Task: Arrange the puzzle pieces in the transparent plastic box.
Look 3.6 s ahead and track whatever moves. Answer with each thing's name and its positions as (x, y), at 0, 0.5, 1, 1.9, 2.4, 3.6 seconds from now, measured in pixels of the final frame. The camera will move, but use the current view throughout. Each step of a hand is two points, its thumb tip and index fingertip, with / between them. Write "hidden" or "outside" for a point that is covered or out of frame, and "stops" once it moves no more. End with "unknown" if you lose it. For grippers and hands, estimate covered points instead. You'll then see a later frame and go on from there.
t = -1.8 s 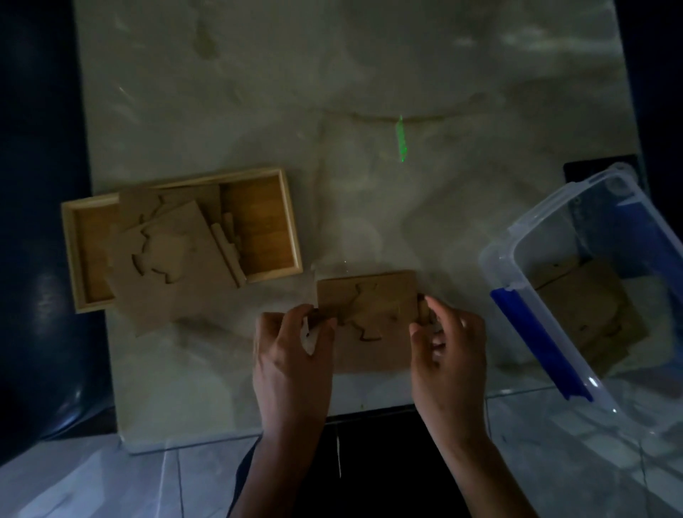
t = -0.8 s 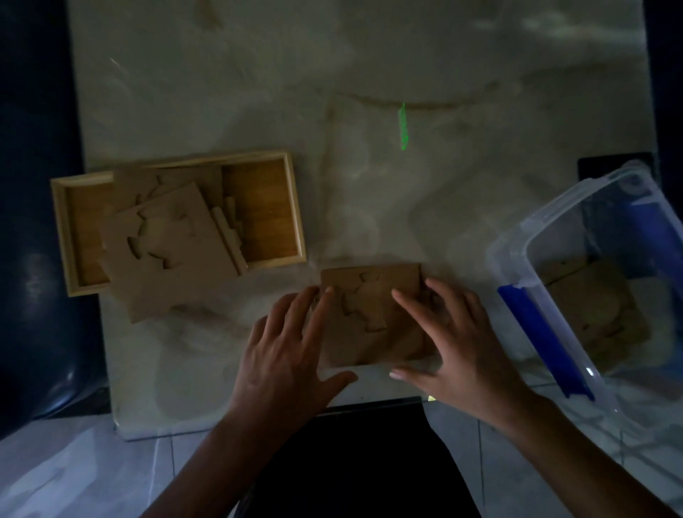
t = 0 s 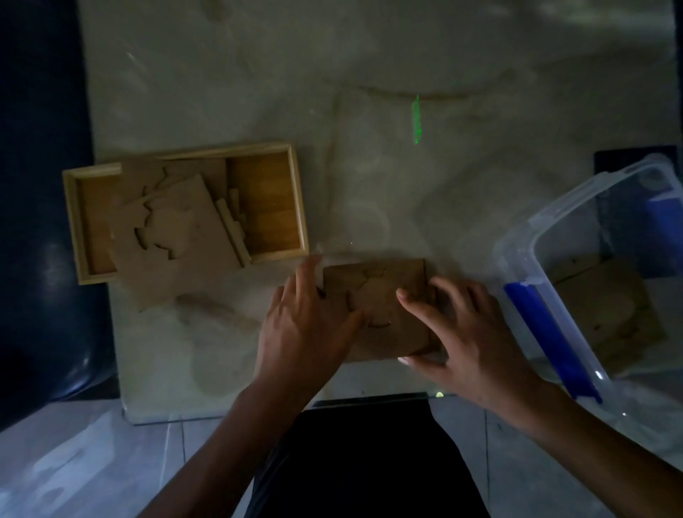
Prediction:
stack of brown cardboard puzzle pieces: (376, 310) (378, 314) (386, 295) (391, 320) (390, 328) (464, 306)
left hand: (369, 309)/(320, 252) (355, 305)/(344, 286) (354, 301)/(344, 283) (368, 333)/(379, 285) (365, 329)/(378, 296) (427, 310)/(417, 282)
right hand: (406, 358)/(405, 288) (406, 361)/(409, 287) (416, 297)/(413, 281) (400, 330)/(389, 300) (415, 323)/(399, 297) (493, 347)/(496, 305)

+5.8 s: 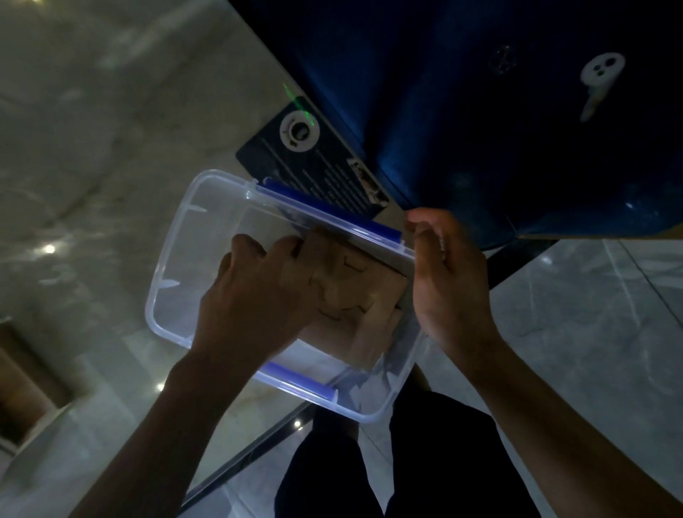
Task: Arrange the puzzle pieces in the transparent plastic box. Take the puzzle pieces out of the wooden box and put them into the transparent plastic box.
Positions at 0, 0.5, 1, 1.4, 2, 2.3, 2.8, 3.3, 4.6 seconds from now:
stack of brown cardboard puzzle pieces: outside outside outside outside outside outside outside (1, 443) outside
left hand: (312, 283)/(294, 240) (306, 307)/(301, 284) (335, 288)/(294, 249) (330, 279)/(290, 242) (76, 410)/(51, 371) outside outside outside outside
right hand: (421, 230)/(406, 220) (423, 232)/(404, 220) (420, 225)/(399, 223) (404, 225)/(396, 207) (39, 357)/(40, 305) outside outside outside outside

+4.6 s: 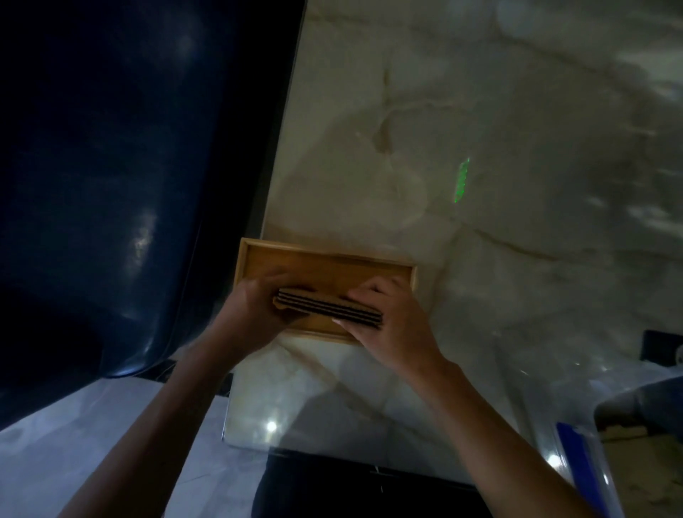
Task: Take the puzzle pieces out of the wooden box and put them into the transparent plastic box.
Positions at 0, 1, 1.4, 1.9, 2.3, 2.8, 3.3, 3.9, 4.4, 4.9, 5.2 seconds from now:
stack of brown cardboard puzzle pieces: (329, 307) (333, 323) (337, 316) (342, 304) (351, 317) (416, 341) (567, 407) (657, 468) (659, 481) (662, 487) (660, 488)
left hand: (306, 311)/(312, 282) (307, 321)/(326, 294) (313, 313)/(307, 293) (328, 321)/(326, 286) (330, 324)/(326, 298) (382, 343)/(388, 329) (556, 402)/(538, 381) (656, 450)/(655, 448) (665, 467)/(660, 461) (660, 461)/(648, 441) (671, 465)/(656, 411)
right hand: (336, 319)/(342, 296) (355, 329)/(340, 302) (360, 320)/(358, 307) (360, 323)/(371, 286) (373, 333)/(390, 290) (460, 348)/(454, 327) (632, 443)/(628, 416) outside outside outside outside

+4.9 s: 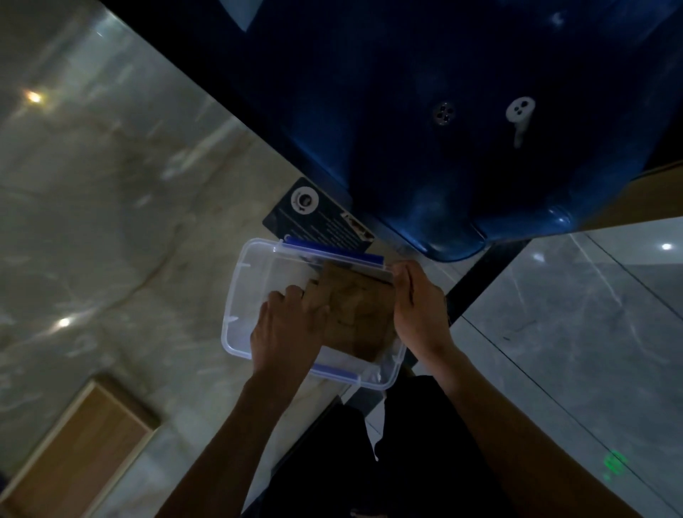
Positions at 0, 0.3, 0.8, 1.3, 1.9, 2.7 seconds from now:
stack of brown cardboard puzzle pieces: (350, 311) (350, 313) (350, 316) (349, 317) (333, 328) (333, 328)
left hand: (321, 305)/(305, 303) (328, 300)/(299, 274) (338, 303)/(309, 294) (344, 303)/(312, 294) (269, 359)/(233, 335) (173, 498)/(156, 468)
right hand: (401, 268)/(389, 275) (401, 269)/(390, 274) (401, 269)/(391, 275) (399, 271)/(388, 278) (364, 281)/(374, 266) (218, 454)/(219, 408)

